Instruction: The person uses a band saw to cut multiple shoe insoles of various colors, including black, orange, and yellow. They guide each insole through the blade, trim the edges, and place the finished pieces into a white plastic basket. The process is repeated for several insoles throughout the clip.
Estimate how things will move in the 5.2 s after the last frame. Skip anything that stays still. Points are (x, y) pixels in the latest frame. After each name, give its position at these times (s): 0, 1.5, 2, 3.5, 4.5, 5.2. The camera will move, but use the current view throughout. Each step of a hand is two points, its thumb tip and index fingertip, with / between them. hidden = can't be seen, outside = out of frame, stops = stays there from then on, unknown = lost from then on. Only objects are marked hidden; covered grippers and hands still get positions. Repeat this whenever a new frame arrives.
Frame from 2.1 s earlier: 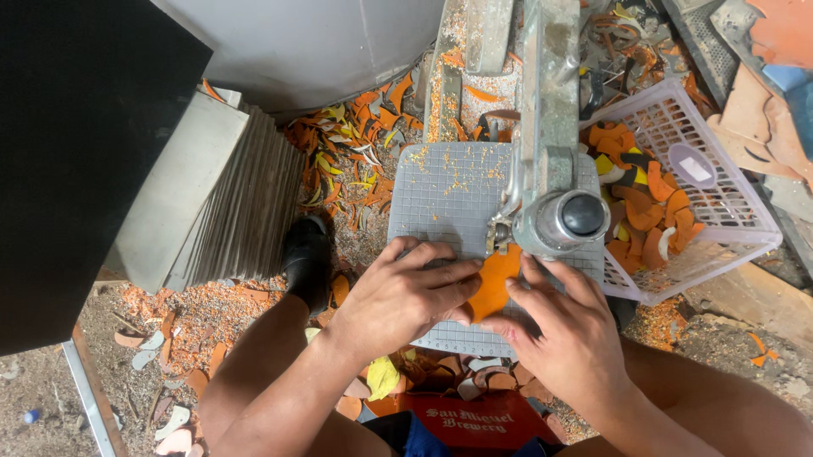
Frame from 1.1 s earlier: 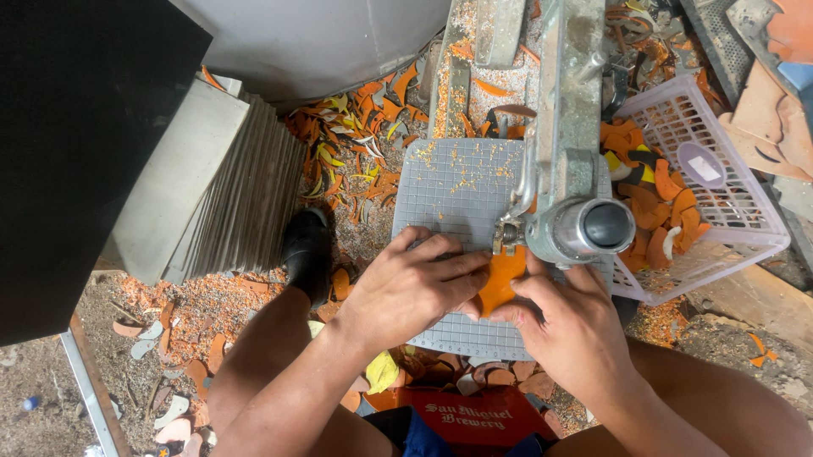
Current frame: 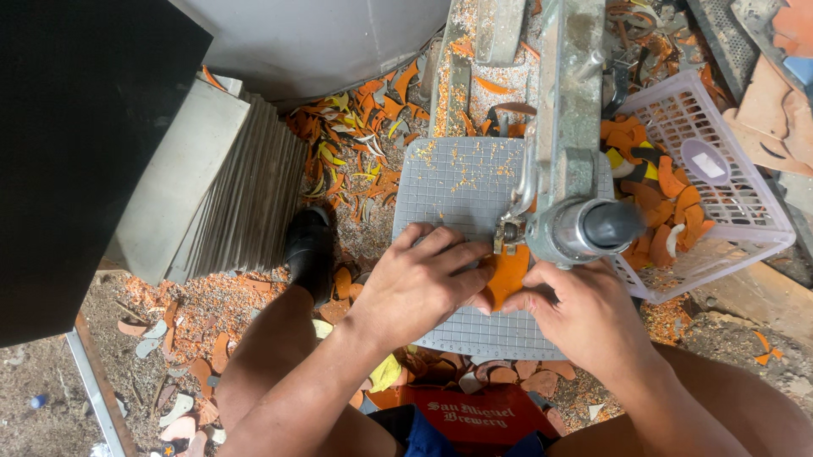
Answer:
orange insole piece: (506, 275) (502, 261) (505, 254) (503, 219) (500, 207) (496, 178)
left hand: (483, 310)/(484, 272) (472, 293)/(482, 240) (478, 300)/(482, 230) (493, 290)/(477, 213) (496, 283)/(470, 203) (437, 231)/(473, 209)
right hand: (517, 300)/(523, 292) (488, 298)/(521, 276) (501, 288)/(522, 268) (517, 254)/(535, 243) (533, 236)/(531, 224) (527, 209)/(528, 181)

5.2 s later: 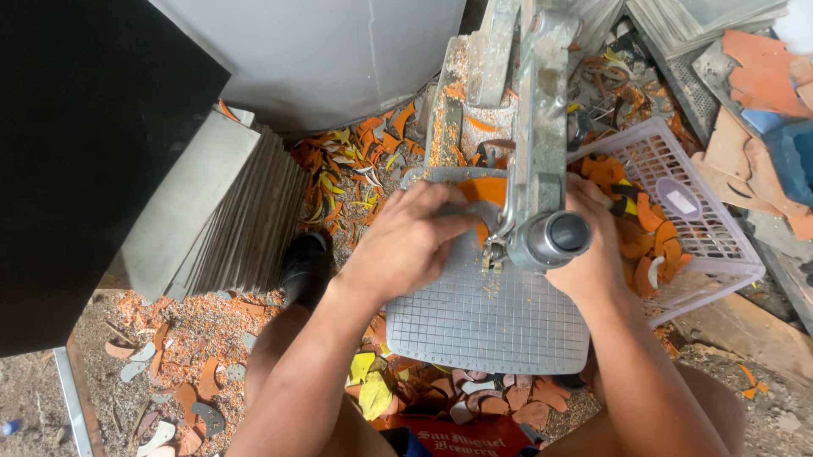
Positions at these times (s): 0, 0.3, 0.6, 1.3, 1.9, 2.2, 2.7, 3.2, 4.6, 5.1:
orange insole piece: (495, 193) (610, 168) hidden hidden hidden hidden hidden hidden hidden hidden
yellow insole piece: hidden hidden hidden hidden hidden hidden (498, 331) (487, 303) (495, 286) (494, 285)
left hand: (442, 242)/(475, 222) (472, 246)/(478, 233) (400, 178)/(391, 146) (406, 240)/(397, 199) (400, 240)/(391, 197) (404, 239)/(395, 197) (413, 256)/(405, 223) (441, 310)/(438, 290) (476, 325)/(468, 300) (477, 324)/(467, 301)
right hand: (525, 222)/(526, 196) (628, 210)/(652, 183) (728, 229)/(751, 235) (481, 336)/(487, 334) (426, 342)/(426, 342) (421, 361)/(420, 362) (523, 344)/(502, 327) (515, 331)/(518, 296) (514, 308)/(513, 283) (515, 306)/(512, 282)

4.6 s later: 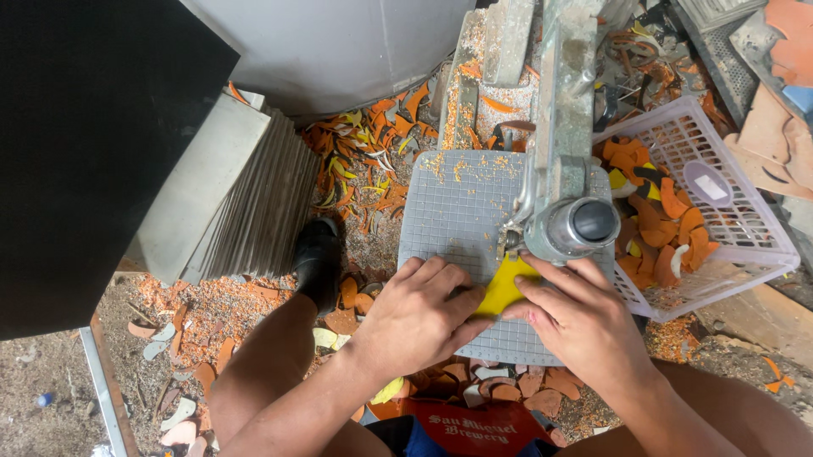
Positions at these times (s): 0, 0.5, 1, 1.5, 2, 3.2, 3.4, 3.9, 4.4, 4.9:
right hand: (524, 310)/(524, 283) (525, 308)/(524, 283) (528, 304)/(524, 281) (529, 299)/(522, 279) (531, 294)/(524, 276) (529, 302)/(522, 280) stops

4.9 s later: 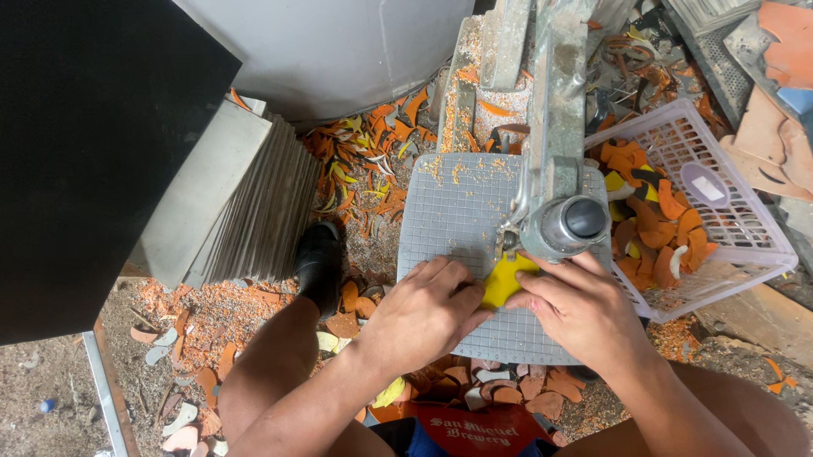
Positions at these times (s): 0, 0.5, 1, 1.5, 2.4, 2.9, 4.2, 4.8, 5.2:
yellow insole piece: (506, 279) (507, 277) (509, 276) (509, 276) (515, 273) (517, 269) (513, 257) (512, 241) (510, 229)
left hand: (485, 322)/(473, 301) (487, 319)/(475, 301) (489, 320)/(477, 302) (494, 314)/(479, 301) (506, 308)/(490, 294) (515, 300)/(497, 288) (471, 275)/(490, 237) (476, 271)/(485, 231) (476, 268)/(483, 230)
right hand: (525, 300)/(521, 281) (524, 296)/(522, 281) (529, 292)/(525, 281) (534, 286)/(525, 277) (542, 273)/(531, 267) (541, 261)/(539, 245) (502, 293)/(525, 272) (515, 282)/(534, 259) (515, 274)/(534, 250)

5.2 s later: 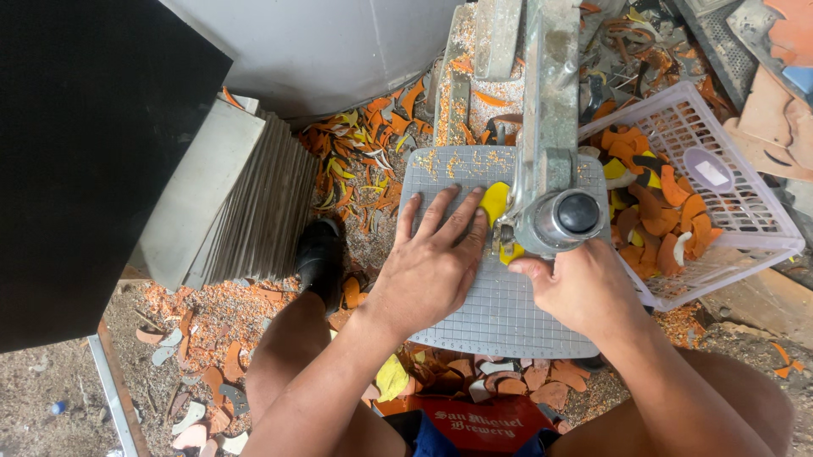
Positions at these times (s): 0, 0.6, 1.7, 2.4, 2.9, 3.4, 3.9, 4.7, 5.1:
yellow insole piece: (504, 218) (498, 206) (579, 185) (643, 186) stops
black and orange insole piece: hidden hidden hidden hidden hidden hidden (538, 295) (525, 311) (509, 295)
left hand: (474, 259)/(480, 220) (473, 255)/(477, 212) (436, 215)/(437, 204) (421, 221)/(407, 183) (417, 220)/(401, 181) (418, 224)/(404, 187) (421, 222)/(410, 185) (431, 231)/(421, 194) (483, 344)/(474, 276)
right hand: (515, 264)/(533, 238) (521, 258)/(528, 237) (590, 213)/(591, 183) (559, 296)/(563, 289) (466, 351)/(475, 341) (450, 379)/(432, 360) (570, 314)/(566, 288) (544, 328)/(548, 319) (538, 331)/(551, 283)

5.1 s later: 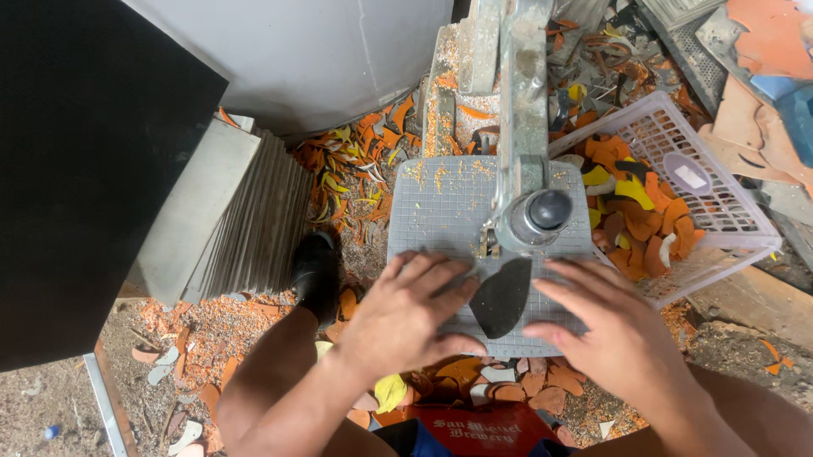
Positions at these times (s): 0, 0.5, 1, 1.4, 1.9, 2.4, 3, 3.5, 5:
black and orange insole piece: (502, 297) (492, 288) (491, 285) (492, 282) (494, 280) (497, 280) (499, 279) (502, 279) (502, 260)
left hand: (478, 347)/(468, 280) (480, 335)/(469, 273) (474, 331)/(469, 267) (475, 327)/(470, 265) (477, 326)/(470, 265) (483, 324)/(470, 265) (494, 323)/(473, 266) (510, 320)/(480, 275) (472, 281)/(483, 246)
right hand: (533, 333)/(543, 286) (500, 328)/(513, 291) (497, 322)/(510, 286) (493, 316)/(511, 283) (496, 312)/(510, 281) (502, 308)/(511, 285) (516, 303)/(517, 285) (519, 295)/(518, 271) (506, 290)/(521, 276)

